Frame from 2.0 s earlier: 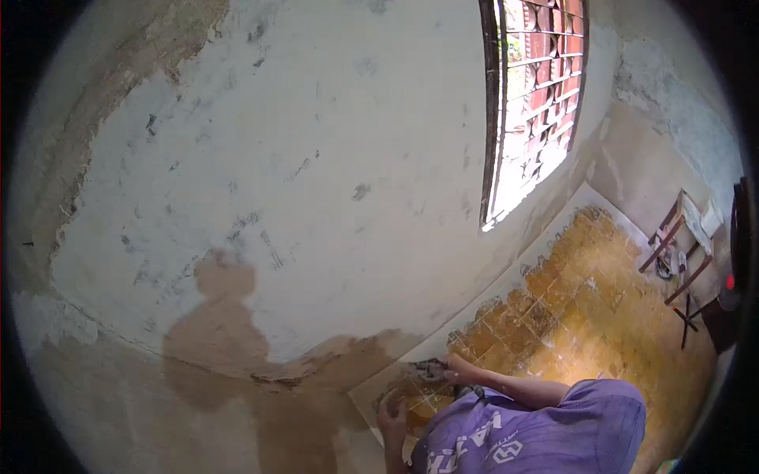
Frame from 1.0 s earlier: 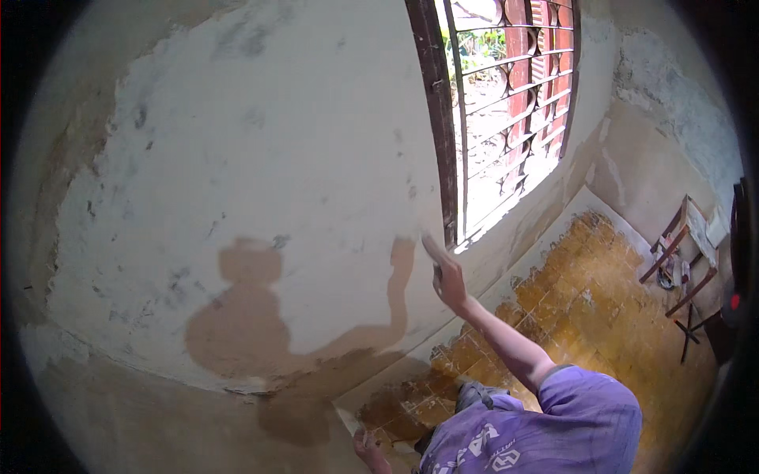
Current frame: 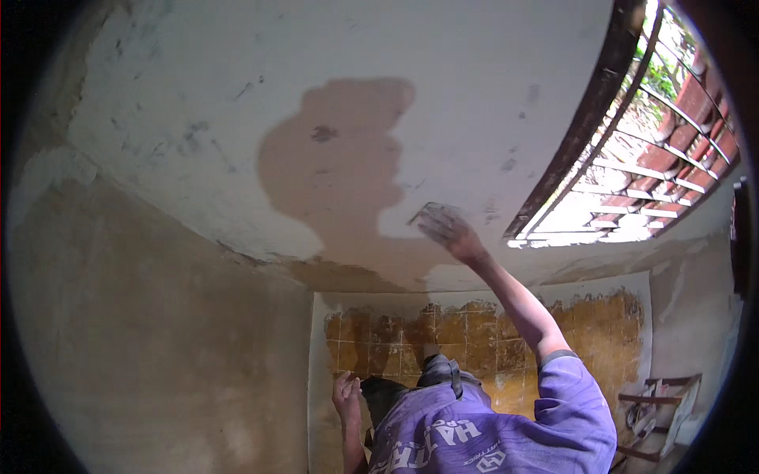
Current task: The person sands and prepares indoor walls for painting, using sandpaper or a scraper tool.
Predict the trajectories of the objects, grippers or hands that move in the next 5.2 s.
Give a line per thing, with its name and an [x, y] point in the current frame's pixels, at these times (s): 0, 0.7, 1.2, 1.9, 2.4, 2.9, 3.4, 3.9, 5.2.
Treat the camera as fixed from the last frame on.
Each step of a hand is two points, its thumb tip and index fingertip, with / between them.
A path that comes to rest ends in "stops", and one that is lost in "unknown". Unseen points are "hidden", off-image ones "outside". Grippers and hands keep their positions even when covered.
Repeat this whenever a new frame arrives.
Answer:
dusty sandpaper piece: [432, 218] [355, 269] [411, 279] [390, 295] [433, 317] [490, 224] [479, 231] [469, 247] [476, 240]
left hand: [356, 381]/[348, 374] [337, 385]/[334, 376] [294, 354]/[293, 343] [276, 327]/[278, 317] [293, 257]/[287, 237] [333, 203]/[282, 167] [328, 209]/[286, 174] [327, 209]/[304, 186] [312, 207]/[286, 184]
right hand: [438, 243]/[420, 231] [360, 295]/[335, 288] [406, 276]/[418, 271] [387, 293]/[386, 295] [435, 316]/[437, 312] [477, 243]/[497, 227] [462, 248]/[490, 227] [450, 254]/[481, 246] [464, 250]/[483, 236]

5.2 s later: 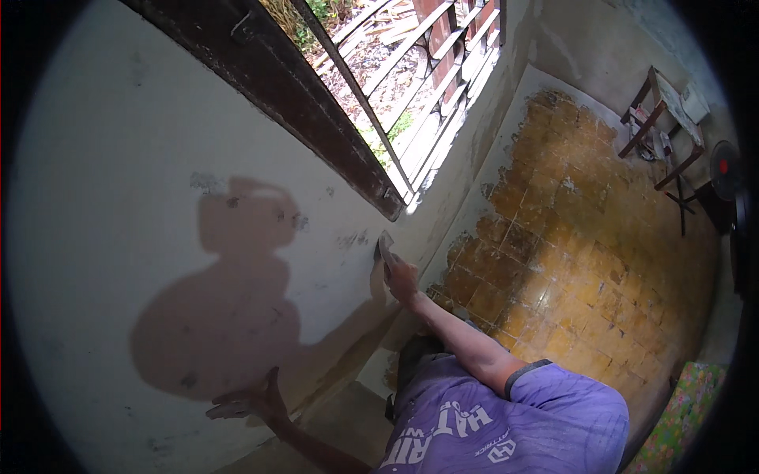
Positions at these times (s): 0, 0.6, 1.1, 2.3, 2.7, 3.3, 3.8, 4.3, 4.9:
dusty sandpaper piece: [383, 246] [374, 277] [383, 262] [403, 253] [379, 287] [392, 287] [399, 310] [430, 287] [430, 299]
left hand: [267, 374]/[235, 381] [271, 364]/[216, 399] [278, 367]/[219, 403] [278, 366]/[218, 400] [280, 366]/[220, 399] [279, 369]/[224, 384] [276, 373]/[249, 386] [281, 364]/[224, 397] [367, 401]/[333, 389]
right hand: [386, 264]/[384, 238] [377, 270]/[379, 265] [382, 254]/[381, 261] [405, 255]/[404, 255] [387, 282]/[385, 273] [395, 290]/[389, 270] [398, 309]/[393, 301] [431, 280]/[424, 278] [431, 291]/[431, 277]

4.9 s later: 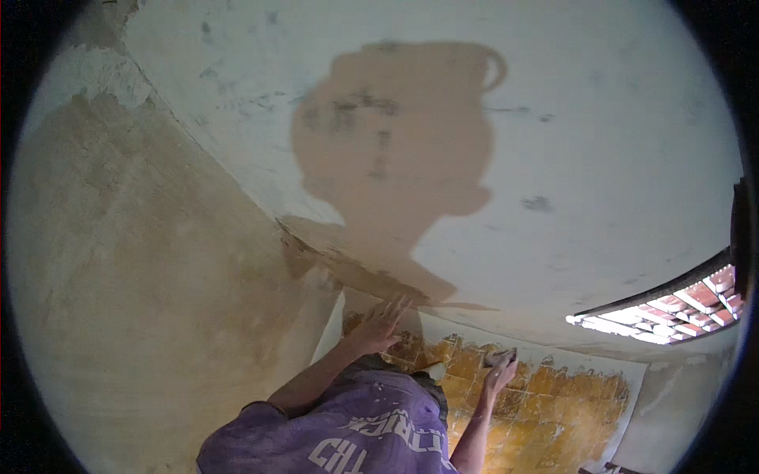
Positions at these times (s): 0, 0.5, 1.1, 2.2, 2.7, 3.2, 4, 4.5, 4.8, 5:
dusty sandpaper piece: [499, 358] [433, 280] [400, 292] [554, 344] [490, 351] [448, 323] [399, 299] [373, 291] [370, 294] [381, 304]
left hand: [403, 338]/[412, 302] [327, 311]/[331, 294] [314, 296]/[316, 274] [384, 315]/[386, 307] [395, 314]/[399, 305] [401, 317]/[405, 305] [380, 304]/[380, 288] [366, 296]/[368, 293] [371, 299]/[366, 296] [379, 307]/[371, 302]
right hand: [510, 358]/[517, 352] [417, 287]/[431, 273] [390, 296]/[391, 282] [544, 341]/[557, 332] [490, 358]/[496, 338] [455, 330]/[456, 313] [401, 306]/[402, 294] [377, 303]/[384, 294] [396, 324]/[404, 319] [402, 340]/[407, 338]

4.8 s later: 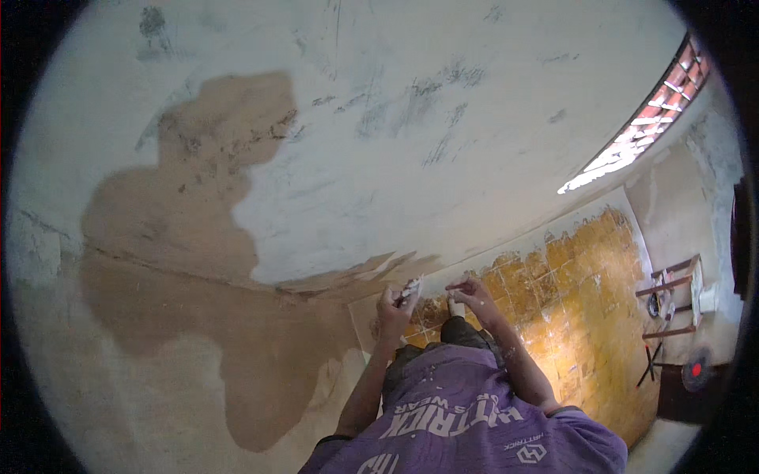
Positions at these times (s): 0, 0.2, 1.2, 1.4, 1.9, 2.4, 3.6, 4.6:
dusty sandpaper piece: [409, 290] [422, 291] [391, 271] [410, 240] [520, 299] [549, 284] [514, 231] [500, 215]
left hand: [413, 294]/[406, 295] [423, 295]/[413, 297] [406, 263]/[389, 259] [428, 248]/[416, 245] [524, 307]/[526, 289] [539, 324]/[533, 319] [570, 314]/[559, 311] [509, 397]/[501, 397]
right hand: [453, 295]/[453, 287] [467, 303]/[465, 298] [492, 274]/[489, 273] [498, 274]/[494, 275] [536, 297]/[531, 279] [555, 287]/[548, 285] [522, 232]/[507, 234] [516, 226]/[504, 224]

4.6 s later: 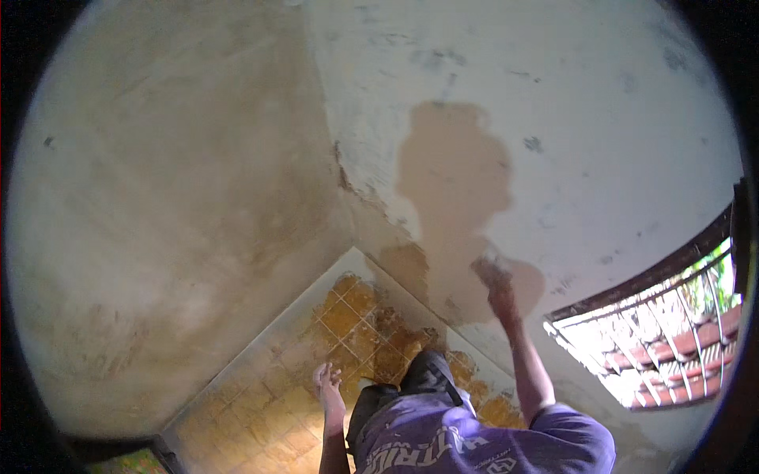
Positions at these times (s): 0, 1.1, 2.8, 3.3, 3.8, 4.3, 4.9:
dusty sandpaper piece: [487, 267] [465, 349] hidden [335, 352] [417, 193] [410, 193] [420, 213]
left hand: [329, 370]/[326, 367] [377, 367]/[370, 365] [381, 386]/[383, 386] [336, 344]/[346, 348] [293, 283]/[300, 286] [285, 253]/[289, 258] [285, 245]/[287, 248]
right hand: [489, 290]/[482, 273] [462, 351]/[462, 351] [409, 399]/[397, 402] [350, 348]/[340, 341] [410, 207]/[405, 191] [402, 204]/[399, 188] [412, 228]/[412, 209]

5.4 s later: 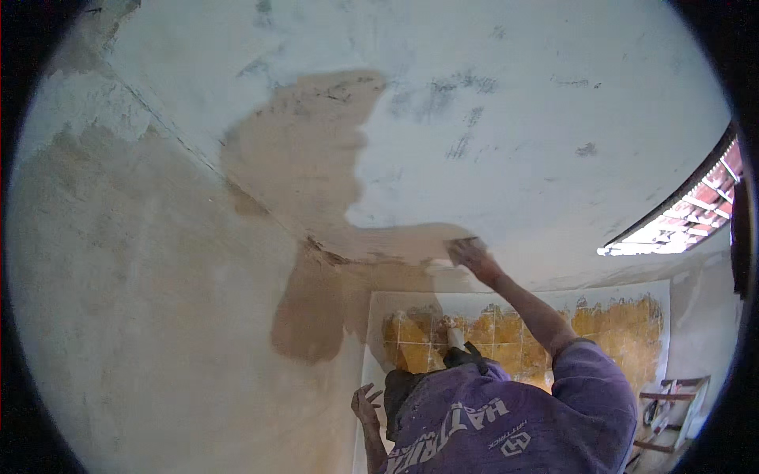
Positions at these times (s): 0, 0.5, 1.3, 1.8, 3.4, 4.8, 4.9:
dusty sandpaper piece: [463, 249] [470, 256] [476, 360] [525, 323] [566, 279] [538, 228] [532, 253]
left hand: [361, 390]/[368, 386] [396, 400]/[397, 396] [464, 356]/[462, 349] [430, 279]/[415, 272] [555, 288]/[547, 285] [495, 376]/[491, 367] [493, 375]/[489, 367]
right hand: [465, 263]/[449, 246] [464, 272]/[459, 252] [504, 368]/[501, 349] [535, 336]/[527, 329] [591, 272]/[565, 268] [545, 247]/[535, 240] [537, 267]/[526, 260]

